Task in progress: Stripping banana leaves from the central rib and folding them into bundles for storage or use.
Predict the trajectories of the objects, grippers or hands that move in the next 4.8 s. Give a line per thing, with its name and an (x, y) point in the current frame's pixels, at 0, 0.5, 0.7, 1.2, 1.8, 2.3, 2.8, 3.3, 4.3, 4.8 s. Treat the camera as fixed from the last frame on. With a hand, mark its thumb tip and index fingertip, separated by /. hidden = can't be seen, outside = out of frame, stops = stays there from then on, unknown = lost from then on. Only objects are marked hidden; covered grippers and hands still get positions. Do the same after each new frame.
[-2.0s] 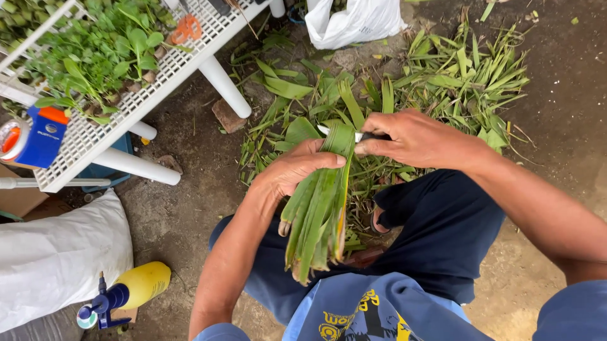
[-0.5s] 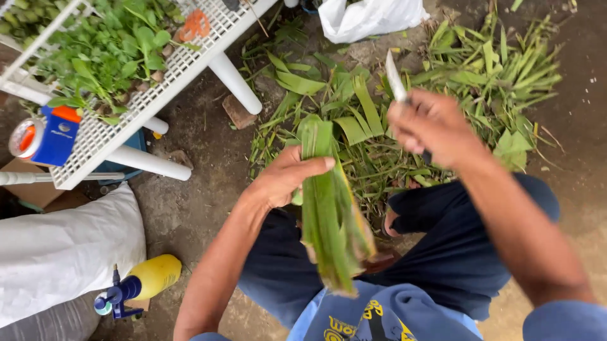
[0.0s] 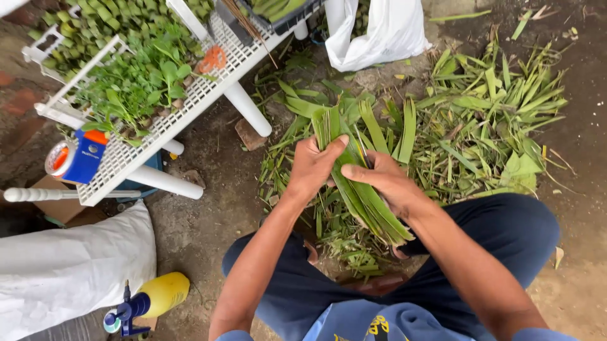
black-handled knife: (366, 155) (442, 154) (446, 155) (420, 172) (383, 196) (395, 191) (395, 197) (379, 201) (342, 220) (376, 200)
bundle of brown-tipped banana leaf strips: (358, 185) (427, 169) (427, 165) (409, 154) (362, 213) (338, 204) (350, 193) (324, 174) (285, 178) (293, 176)
stack of short cut banana leaf strips: hidden (279, 15) (296, 8) (282, 7) (282, 7) hidden hidden hidden hidden hidden
left hand: (344, 140)/(341, 155) (284, 37)/(285, 23) (284, 4)/outside (339, 79)/(316, 76) (342, 167)/(357, 164) (357, 188)/(358, 192) (339, 193)/(367, 177) (314, 175)/(342, 164) (282, 175)/(298, 157) (288, 194)/(291, 159)
right hand: (341, 174)/(346, 162) (413, 167)/(414, 159) (418, 164)/(419, 160) (408, 153)/(408, 145) (368, 204)/(371, 188) (383, 202)/(390, 229) (369, 215)/(375, 229) (358, 217)/(358, 227) (338, 219)/(335, 206) (352, 208)/(351, 207)

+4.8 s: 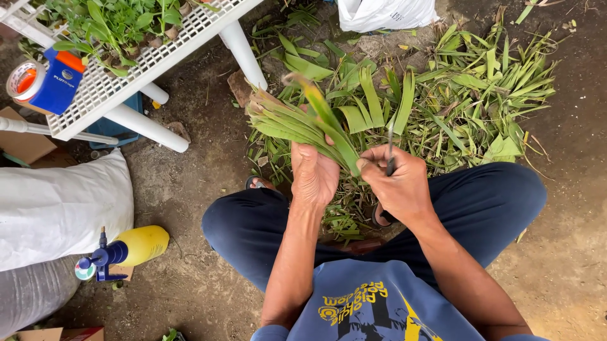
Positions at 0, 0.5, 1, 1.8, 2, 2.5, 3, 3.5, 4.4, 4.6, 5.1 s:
black-handled knife: (390, 159) (342, 183) (377, 156) (386, 147) (400, 140) (395, 147) (380, 155) (402, 148) (401, 152) (399, 153) (388, 161)
bundle of brown-tipped banana leaf strips: (305, 128) (303, 137) (299, 138) (332, 121) (344, 109) (338, 127) (320, 127) (324, 130) (341, 133) stops
left hand: (301, 145)/(303, 110) (300, 138)/(317, 130) (300, 129)/(313, 136) (340, 137)/(345, 132) (323, 148)/(334, 150) (325, 141)/(359, 137) (337, 123)/(343, 120) (351, 137)/(346, 111) (349, 133)/(346, 108) (344, 132)/(345, 105) (337, 132)/(335, 105)
right hand: (363, 167)/(363, 165) (348, 168)/(344, 159) (361, 163)/(356, 156) (361, 164)/(357, 159) (372, 153)/(368, 148) (368, 162)/(363, 155) (357, 180)/(365, 142) (369, 164)/(371, 152) (368, 147)/(399, 143) (374, 147)/(396, 143) (401, 171)/(370, 178)

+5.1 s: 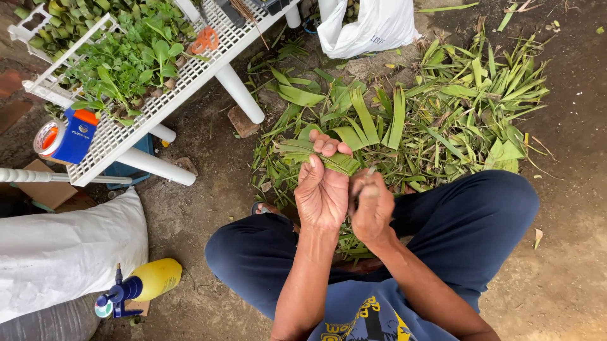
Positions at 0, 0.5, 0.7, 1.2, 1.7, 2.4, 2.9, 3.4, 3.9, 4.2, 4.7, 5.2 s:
black-handled knife: (364, 180) (358, 178) (362, 169) (382, 170) (385, 157) (379, 157) (374, 157) (379, 162) (351, 169) stops
bundle of brown-tipped banana leaf strips: (318, 155) (310, 154) (306, 153) (300, 159) (301, 154) (319, 155) (311, 151) (303, 152) (311, 154) stops
left hand: (314, 157)/(312, 132) (321, 159)/(315, 132) (323, 161)/(316, 134) (342, 170)/(331, 143) (305, 158)/(297, 132) (309, 155)/(309, 130) (321, 158)/(312, 130) (320, 158)/(308, 129) (317, 156)/(318, 129) (317, 156)/(315, 128) (318, 159)/(315, 132) (317, 153)/(314, 127)
right hand: (376, 188)/(351, 197) (368, 180)/(349, 192) (373, 175)/(351, 187) (373, 161)/(358, 172) (366, 158)/(351, 170) (375, 184)/(355, 193) (367, 165)/(352, 177) (386, 151)/(351, 172) (354, 173)/(344, 184) (359, 171)/(348, 182) (357, 173)/(354, 189) (362, 174)/(347, 177)

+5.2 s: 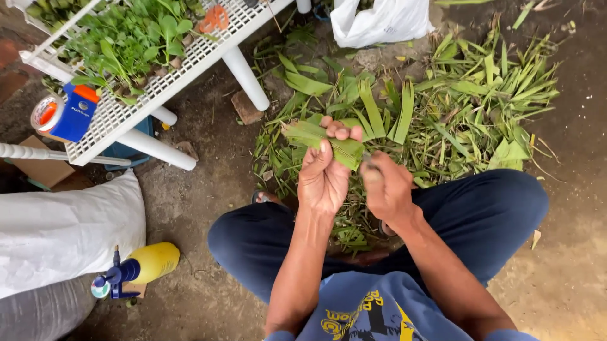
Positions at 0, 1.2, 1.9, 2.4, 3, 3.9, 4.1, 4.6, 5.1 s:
black-handled knife: (367, 159) (383, 170) (383, 169) (379, 172) (370, 173) (376, 182) (377, 184) (363, 194) (376, 181)
bundle of brown-tipped banana leaf strips: (322, 142) (316, 140) (306, 142) (311, 145) (310, 146) (312, 146) (311, 145) (308, 145) (339, 163)
left hand: (328, 143)/(326, 116) (328, 150)/(338, 126) (334, 155)/(324, 120) (330, 149)/(326, 136) (322, 150)/(317, 124) (328, 159)/(323, 120) (335, 164)/(330, 121) (322, 145)/(326, 130) (338, 176)/(347, 186)
right hand: (376, 167)/(358, 170) (358, 179)/(357, 177) (348, 185)/(359, 160) (353, 175)/(363, 161) (343, 169)/(357, 153) (381, 177)/(350, 181) (351, 178)/(347, 178) (344, 188)/(343, 190) (377, 168)/(368, 191)

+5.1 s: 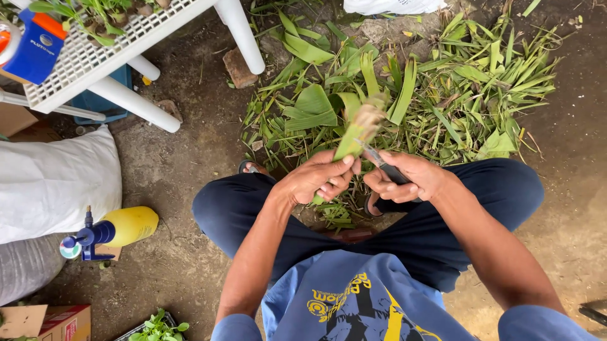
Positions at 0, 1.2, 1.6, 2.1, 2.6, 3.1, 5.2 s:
black-handled knife: (385, 167) (372, 147) (369, 147) (345, 142) (368, 154) (367, 165) (482, 91)
bundle of brown-tipped banana leaf strips: (351, 144) (348, 152) (350, 149) (338, 169) (345, 158) (342, 176) hidden
left hand: (348, 158)/(356, 169) (340, 133)/(362, 157) (332, 123)/(358, 161) (361, 152)/(351, 158) (353, 167)/(354, 166) (349, 188)/(347, 193) unknown
right hand: (388, 153)/(376, 176) (375, 138)/(376, 144) (371, 142)/(351, 133) (368, 146)/(342, 128) (379, 162)/(359, 116) (379, 178)/(366, 125) (472, 103)/(480, 89)

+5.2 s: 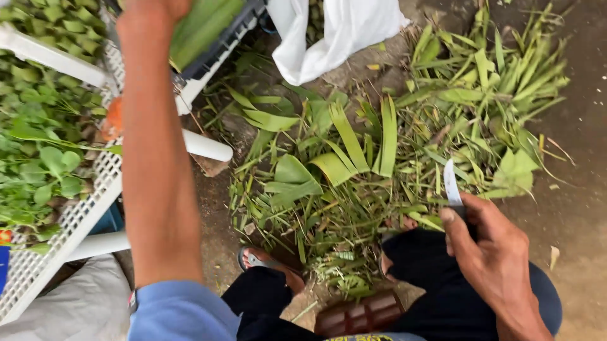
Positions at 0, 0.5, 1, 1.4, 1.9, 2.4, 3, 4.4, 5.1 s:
black-handled knife: (456, 204) (398, 218) (269, 170) (122, 81) (147, 99) stops
split banana leaf piece on a rib: (345, 156) (345, 156) (345, 156) (328, 147) (312, 166) (281, 222) (248, 226) (287, 307) (286, 302)
right hand: (448, 218)/(453, 196) (399, 232)/(396, 217) (276, 181)/(268, 156) (152, 101)/(146, 82) (362, 160)/(382, 160) (351, 169)/(347, 163) (322, 220)/(309, 205) (323, 266)/(321, 256) (330, 258)/(327, 252)

